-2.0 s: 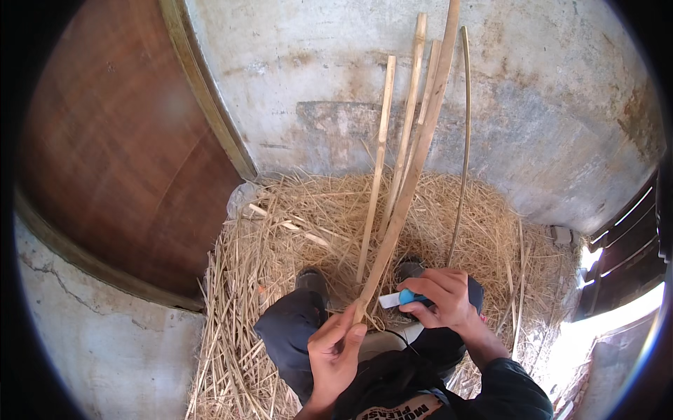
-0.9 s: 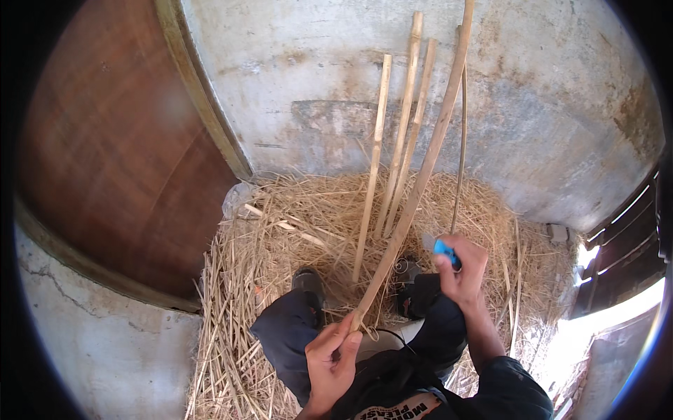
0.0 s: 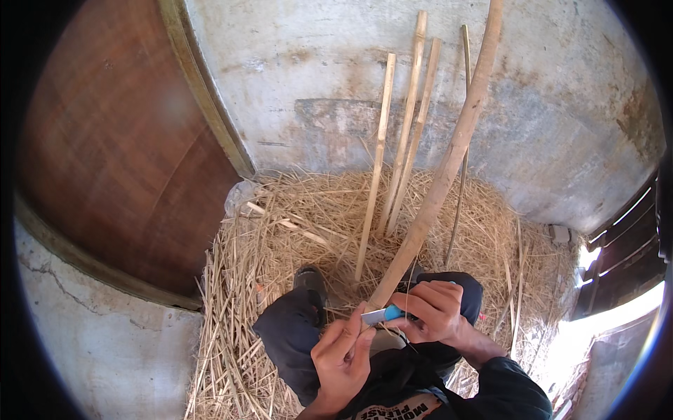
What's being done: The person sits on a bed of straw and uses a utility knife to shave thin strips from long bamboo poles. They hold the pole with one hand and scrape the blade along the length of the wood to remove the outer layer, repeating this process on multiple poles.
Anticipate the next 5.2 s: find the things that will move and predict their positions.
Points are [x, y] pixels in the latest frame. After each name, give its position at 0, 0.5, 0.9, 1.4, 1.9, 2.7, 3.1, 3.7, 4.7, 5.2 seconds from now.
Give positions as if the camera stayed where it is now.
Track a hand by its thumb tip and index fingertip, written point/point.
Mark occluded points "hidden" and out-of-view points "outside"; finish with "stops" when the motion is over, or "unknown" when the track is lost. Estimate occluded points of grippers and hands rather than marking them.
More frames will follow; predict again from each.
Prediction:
long flat bamboo strip: [440, 187] [439, 184] [446, 187] [440, 189] [435, 187] [437, 217] [381, 184] [415, 179] [428, 183] [427, 213]
blue utility knife: [392, 313] [393, 308] [403, 311] [395, 306] [391, 305] [438, 246] [391, 300] [380, 305] [386, 306] [466, 225]
left hand: [370, 330]/[360, 306] [372, 327]/[363, 304] [374, 329]/[367, 304] [372, 327]/[368, 322] [368, 328]/[361, 307] [351, 343]/[349, 332] [341, 319]/[366, 323] [355, 319]/[352, 308] [360, 322]/[351, 308] [358, 338]/[355, 327]
right hand: [384, 320]/[394, 297] [383, 314]/[398, 294] [395, 325]/[398, 301] [391, 319]/[395, 294] [387, 318]/[395, 293] [426, 255]/[434, 240] [387, 311]/[394, 291] [378, 318]/[384, 292] [380, 316]/[389, 291] [457, 225]/[460, 220]

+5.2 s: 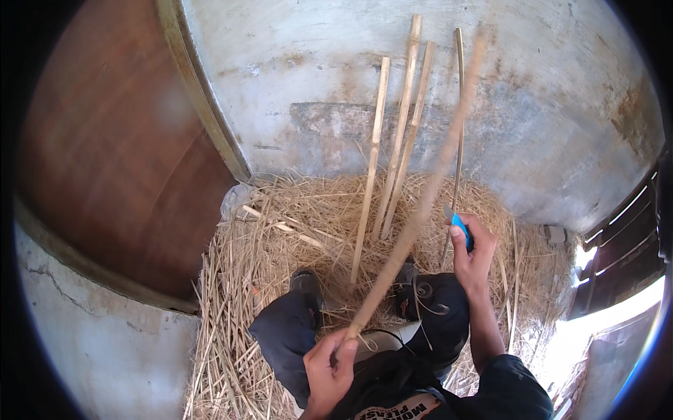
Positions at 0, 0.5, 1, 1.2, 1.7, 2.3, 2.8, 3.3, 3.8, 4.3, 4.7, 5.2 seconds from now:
long flat bamboo strip: [421, 215] [381, 183] [399, 184] [401, 186] [404, 194] [390, 185] [400, 186] [399, 186] [392, 179] [395, 182] [420, 203] [398, 189]
blue utility knife: [460, 227] [418, 292] [395, 294] [396, 298] [397, 292] [418, 269] [432, 241] [425, 245] [394, 293] [381, 295] [436, 215] [422, 273]
left hand: [354, 340]/[350, 328] [356, 315]/[343, 297] [367, 307]/[357, 292] [369, 308]/[357, 292] [367, 309]/[359, 296] [355, 304]/[385, 309] [356, 308]/[385, 323] [362, 311]/[382, 316] [349, 305]/[364, 312] [359, 307]/[358, 311] [365, 325]/[367, 328] [357, 313]/[367, 323]
right hand: [450, 227]/[453, 222] [386, 308]/[387, 284] [381, 301]/[376, 283] [386, 300]/[376, 284] [386, 302]/[376, 288] [404, 280]/[405, 259] [406, 250]/[403, 226] [399, 256]/[402, 227] [388, 307]/[385, 276] [378, 309]/[377, 275] [424, 220]/[433, 203] [410, 283]/[413, 261]

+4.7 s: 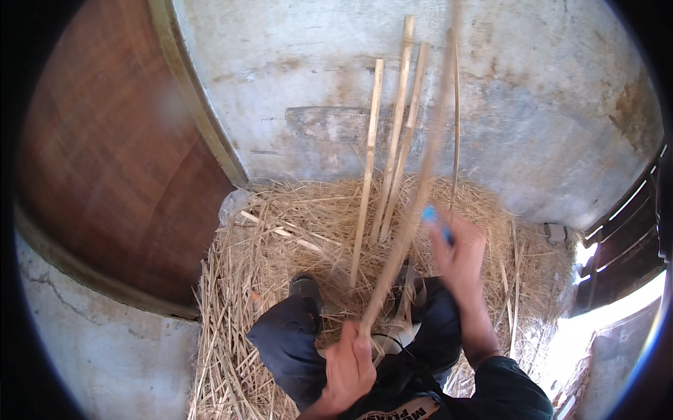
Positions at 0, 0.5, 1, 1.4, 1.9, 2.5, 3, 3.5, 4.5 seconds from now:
long flat bamboo strip: [417, 208] [395, 194] [412, 189] [415, 193] [412, 195] [415, 222] [388, 235] [372, 248] [372, 198]
blue utility knife: [434, 219] [420, 279] [384, 304] [384, 302] [380, 300] [439, 222] [432, 174] [474, 129] [400, 276]
left hand: [363, 331]/[365, 334] [355, 319]/[365, 329] [363, 317]/[360, 319] [364, 320]/[359, 320] [360, 321]/[355, 324] [350, 345]/[349, 346] [338, 362]/[336, 345] [324, 375]/[331, 381] [337, 309]/[355, 327]
right hand: [422, 225]/[431, 207] [408, 290]/[410, 267] [382, 316]/[381, 291] [380, 314]/[381, 289] [378, 309]/[383, 286] [430, 227]/[434, 213] [424, 176]/[427, 167] [467, 124]/[471, 128] [395, 289]/[398, 266]

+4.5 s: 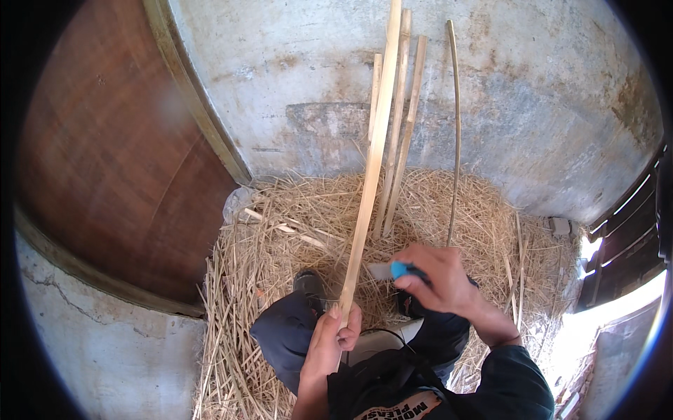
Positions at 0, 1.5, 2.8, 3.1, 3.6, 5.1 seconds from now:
long flat bamboo strip: [369, 193] [400, 204] [365, 224] [374, 195] [382, 184] [392, 214]
blue utility knife: [399, 271] [406, 234] [478, 120] [455, 156] [371, 298] [402, 229]
left hand: [336, 304]/[355, 323] [354, 325]/[348, 327] [322, 349]/[330, 364] [329, 324]/[339, 340] [337, 311]/[357, 327] [347, 331]/[348, 334]
right hand: [393, 283]/[396, 260] [396, 245]/[405, 228] [472, 121]/[479, 118] [446, 163]/[449, 154] [369, 311]/[371, 286] [388, 255]/[394, 239]

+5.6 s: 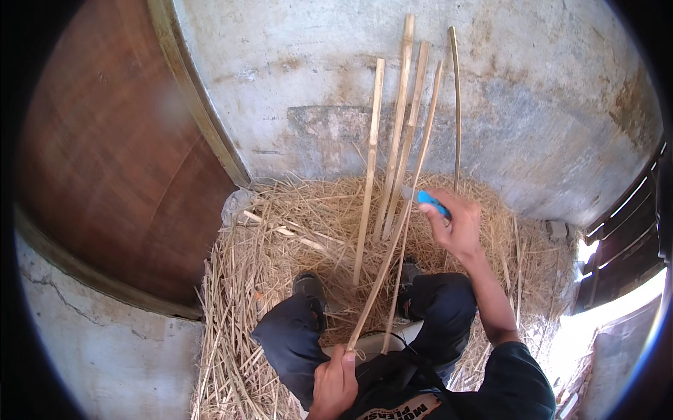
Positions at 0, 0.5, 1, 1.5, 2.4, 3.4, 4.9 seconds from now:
long flat bamboo strip: [400, 227] [407, 245] [375, 222] [395, 200] [392, 199] [391, 189] [405, 202]
blue utility knife: [428, 201] [454, 135] [485, 128] [435, 229] [404, 251] [394, 280] [422, 230]
left hand: [351, 351]/[350, 353] [346, 372]/[349, 366] [333, 359]/[339, 373] [349, 324]/[365, 345] [344, 319]/[333, 281] [371, 305]/[372, 302] [359, 332]/[351, 331]
right hand: [415, 215]/[420, 202] [447, 135]/[450, 133] [481, 127]/[483, 129] [408, 240]/[401, 227] [379, 262]/[386, 255] [389, 292]/[393, 267] [415, 235]/[420, 220]

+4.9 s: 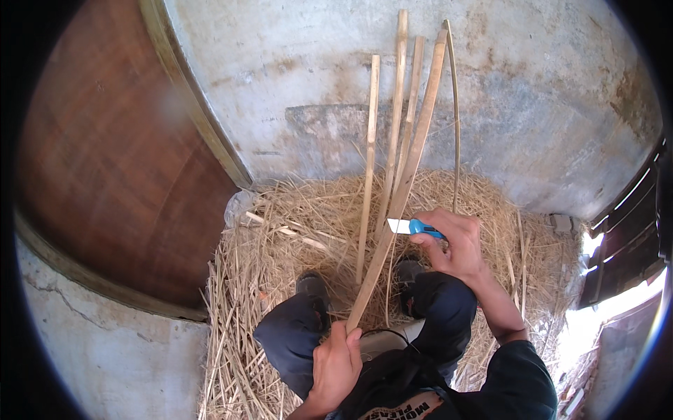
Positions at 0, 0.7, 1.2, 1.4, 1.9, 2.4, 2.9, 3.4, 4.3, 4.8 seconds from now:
long flat bamboo strip: [402, 199] [393, 234] [399, 236] [393, 237] [389, 237] [378, 233] [365, 240] [355, 241] [367, 193] [377, 191]
blue utility knife: [419, 228] [448, 129] [454, 134] [445, 136] [448, 144] [479, 148] [463, 141] [450, 149] [404, 271] [375, 303]
left hand: [358, 331]/[350, 330] [348, 348]/[344, 351] [352, 345]/[346, 348] [351, 343]/[346, 347] [338, 351]/[332, 351] [307, 354]/[298, 352] [290, 356]/[280, 354] [274, 358]/[265, 358] [324, 319]/[353, 331] [327, 316]/[365, 330]
right hand: [411, 234]/[416, 218] [441, 126]/[442, 126] [446, 132]/[451, 127] [440, 134]/[443, 133] [437, 146]/[439, 148] [461, 141]/[456, 140] [440, 138]/[440, 128] [451, 150]/[438, 141] [399, 277]/[403, 254] [373, 315]/[378, 288]

